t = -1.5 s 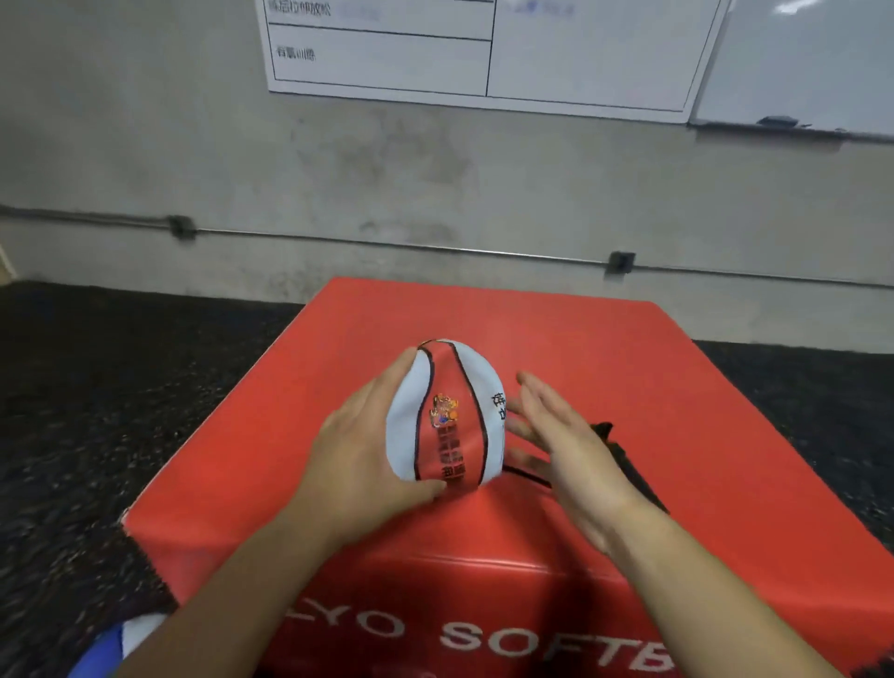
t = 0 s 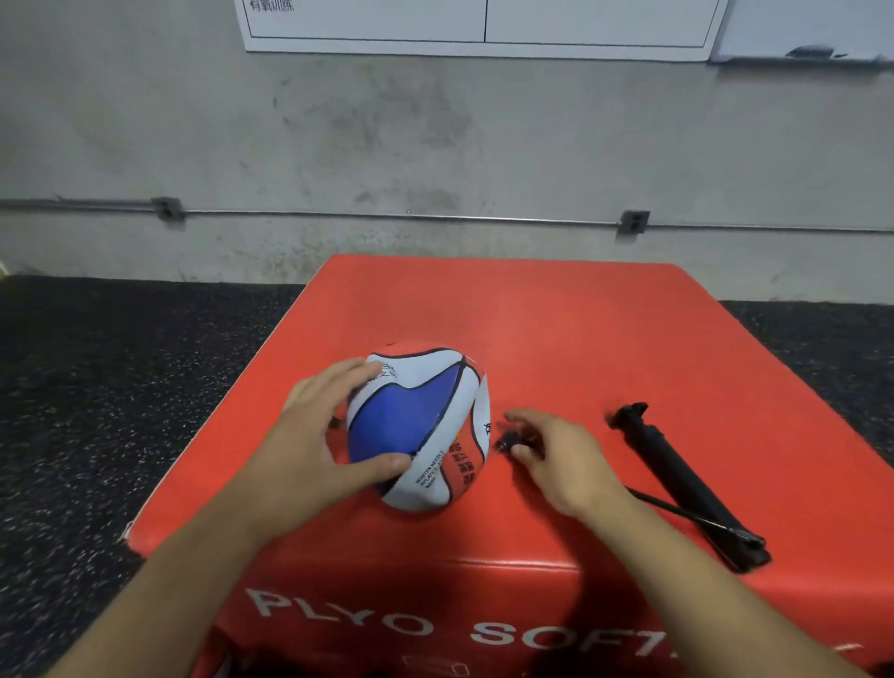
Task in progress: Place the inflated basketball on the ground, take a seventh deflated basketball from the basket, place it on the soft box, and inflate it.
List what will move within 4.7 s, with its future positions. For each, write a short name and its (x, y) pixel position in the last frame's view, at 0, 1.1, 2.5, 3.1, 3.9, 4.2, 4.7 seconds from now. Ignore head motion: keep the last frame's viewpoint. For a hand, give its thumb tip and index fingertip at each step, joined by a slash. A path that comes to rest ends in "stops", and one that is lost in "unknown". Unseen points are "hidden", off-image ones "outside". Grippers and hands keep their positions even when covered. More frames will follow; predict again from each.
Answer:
red, white and blue basketball: (416, 428) (458, 419) (440, 424) (427, 427) (435, 423) (432, 423) (475, 389)
black hand pump with hose: (684, 485) (719, 509) (655, 482) (624, 475) (629, 466) (624, 465) (658, 515)
left hand: (405, 466)/(384, 366) (511, 441)/(503, 372) (490, 436)/(481, 372) (468, 440)/(457, 378) (470, 426)/(453, 374) (465, 430)/(452, 375) (517, 394)/(493, 347)
right hand: (516, 446)/(506, 409) (550, 403)/(555, 369) (502, 405)/(498, 377) (467, 413)/(462, 386) (488, 382)/(481, 360) (484, 389)/(476, 370) (606, 449)/(626, 429)

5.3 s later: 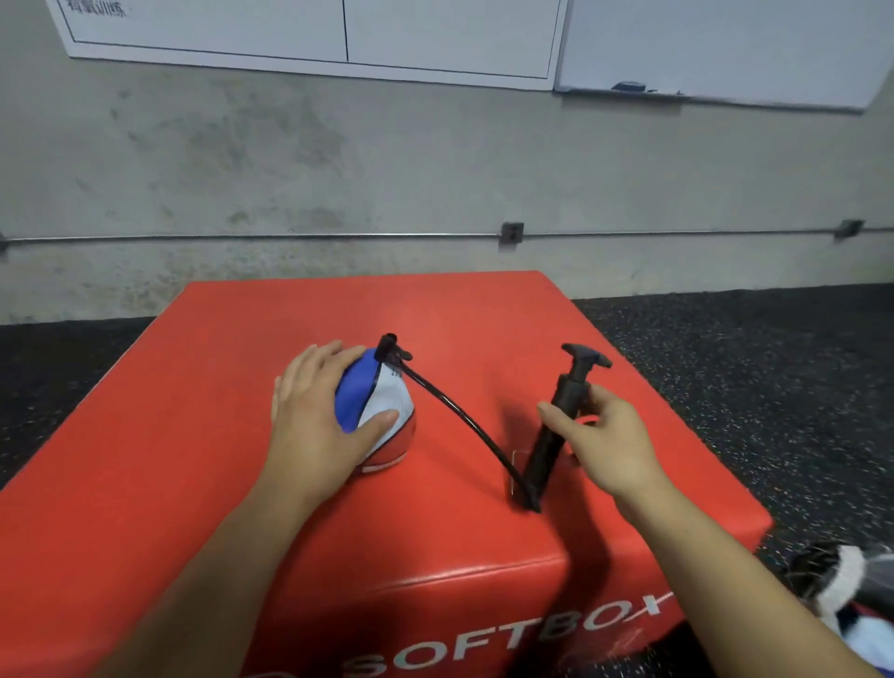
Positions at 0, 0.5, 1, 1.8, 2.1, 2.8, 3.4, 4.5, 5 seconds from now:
black hand pump with hose: (555, 431) (561, 457) (575, 458) (638, 447) (630, 446) (610, 442) stops
left hand: (391, 410)/(362, 353) (483, 433)/(469, 375) (590, 451)/(596, 414) (621, 471)/(638, 424) (614, 472)/(632, 426) (607, 461)/(619, 407) (599, 472)/(624, 413) (586, 481)/(620, 409) (596, 474)/(614, 406)
right hand: (531, 407)/(553, 402) (538, 430)/(558, 435) (594, 470)/(582, 446) (802, 353)/(798, 318) (775, 358)/(766, 321) (655, 415)/(641, 384) (715, 371)/(713, 341) (717, 369)/(712, 341) (658, 412)/(652, 384)

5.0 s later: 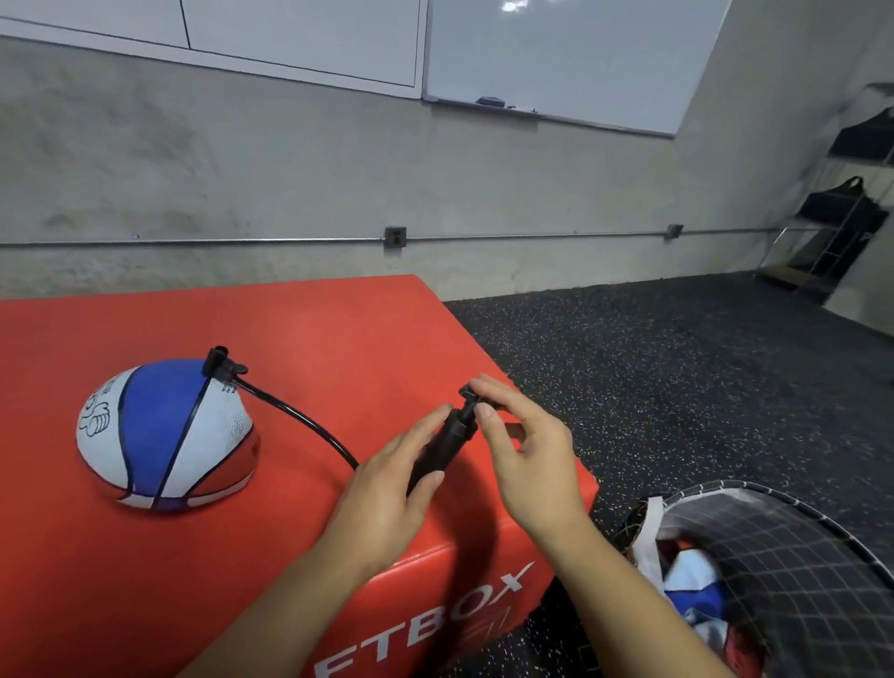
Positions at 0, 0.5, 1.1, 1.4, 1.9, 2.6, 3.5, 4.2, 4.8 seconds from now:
black hand pump with hose: (444, 445) (462, 449) (464, 446) (475, 445) (467, 440) (488, 450) (422, 451) (454, 449) (439, 445)
left hand: (436, 472)/(445, 405) (446, 479)/(463, 414) (463, 462)/(461, 418) (465, 467)/(472, 418) (464, 462)/(468, 415) (472, 472)/(488, 421) (411, 474)/(425, 422) (447, 470)/(457, 424) (442, 461)/(448, 413)
right hand: (480, 406)/(469, 381) (575, 355)/(566, 328) (502, 413)/(492, 390) (560, 367)/(554, 344) (520, 385)/(511, 366) (606, 365)/(604, 343) (510, 371)/(503, 348) (535, 379)/(532, 351) (492, 384)/(491, 356)

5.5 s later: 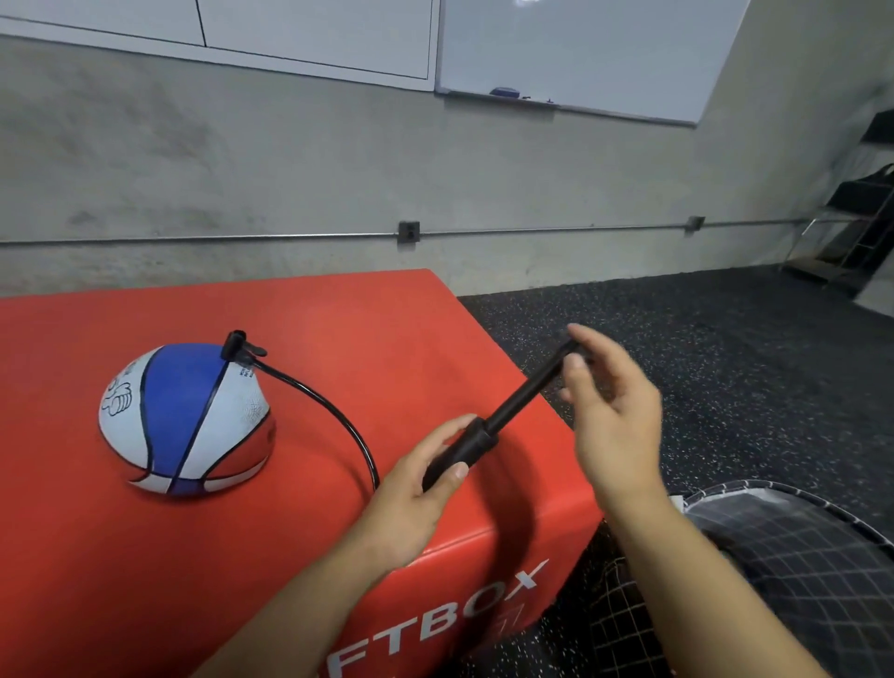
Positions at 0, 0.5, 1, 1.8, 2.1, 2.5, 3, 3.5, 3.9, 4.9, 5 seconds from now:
black hand pump with hose: (471, 445) (462, 443) (465, 447) (463, 441) (458, 443) (467, 448) (474, 446) (454, 442) (461, 444) (452, 441) (450, 440)
left hand: (461, 466)/(472, 420) (455, 464)/(466, 416) (468, 462)/(469, 417) (456, 465)/(467, 418) (455, 459)/(463, 413) (467, 463)/(474, 417) (461, 468)/(475, 421) (460, 456)/(463, 407) (465, 461)/(466, 413) (461, 454)/(461, 406) (460, 452)/(458, 405)
right hand: (566, 360)/(565, 330) (534, 372)/(532, 346) (502, 421)/(498, 393) (545, 366)/(546, 336) (500, 413)/(493, 380) (525, 397)/(518, 378) (599, 349)/(597, 321) (497, 408)/(490, 373) (532, 383)/(518, 359) (491, 407)/(479, 380) (489, 406)/(475, 383)

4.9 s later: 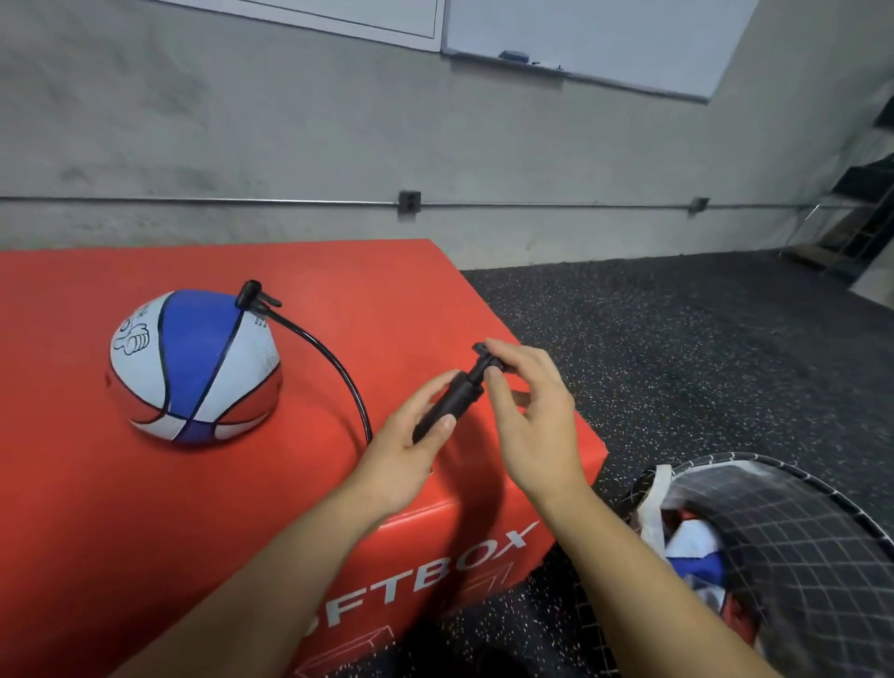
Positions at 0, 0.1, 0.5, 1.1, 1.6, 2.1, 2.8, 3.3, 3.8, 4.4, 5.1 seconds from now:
black hand pump with hose: (453, 403) (450, 401) (470, 410) (460, 408) (459, 405) (475, 409) (455, 404) (469, 408) (468, 408) stops
right hand: (492, 370)/(481, 344) (490, 370)/(477, 347) (578, 338)/(564, 305) (552, 335)/(539, 310) (499, 372)/(496, 341) (615, 314)/(624, 279) (493, 382)/(491, 343) (560, 346)/(566, 310) (575, 348)/(582, 296) (495, 394)/(494, 357) (585, 333)/(591, 299)

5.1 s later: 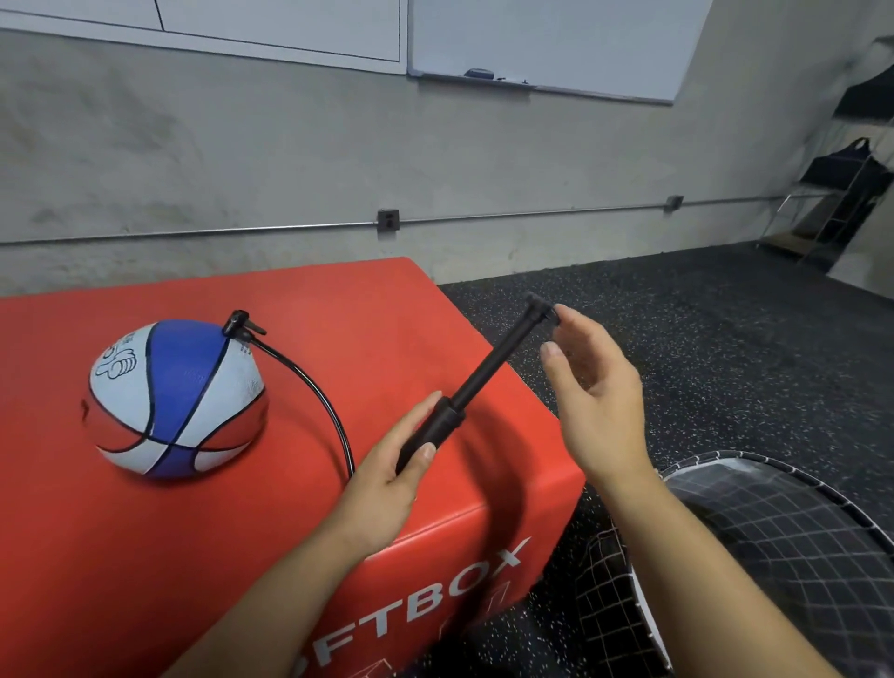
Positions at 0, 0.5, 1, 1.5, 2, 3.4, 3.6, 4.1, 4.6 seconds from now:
black hand pump with hose: (437, 426) (411, 422) (438, 430) (445, 433) (452, 435) (453, 436) (443, 431) (422, 424) (447, 435)
left hand: (432, 445)/(440, 393) (415, 438)/(413, 385) (435, 444)/(441, 392) (440, 451)/(449, 401) (440, 454)/(453, 403) (440, 455)/(455, 405) (434, 449)/(447, 399) (428, 441)/(426, 389) (437, 454)/(449, 404)
right hand: (553, 347)/(556, 312) (471, 396)/(452, 353) (507, 382)/(501, 355) (501, 378)/(498, 347) (599, 328)/(592, 308) (586, 345)/(591, 317) (558, 357)/(566, 307) (469, 413)/(454, 366) (543, 349)/(544, 329)

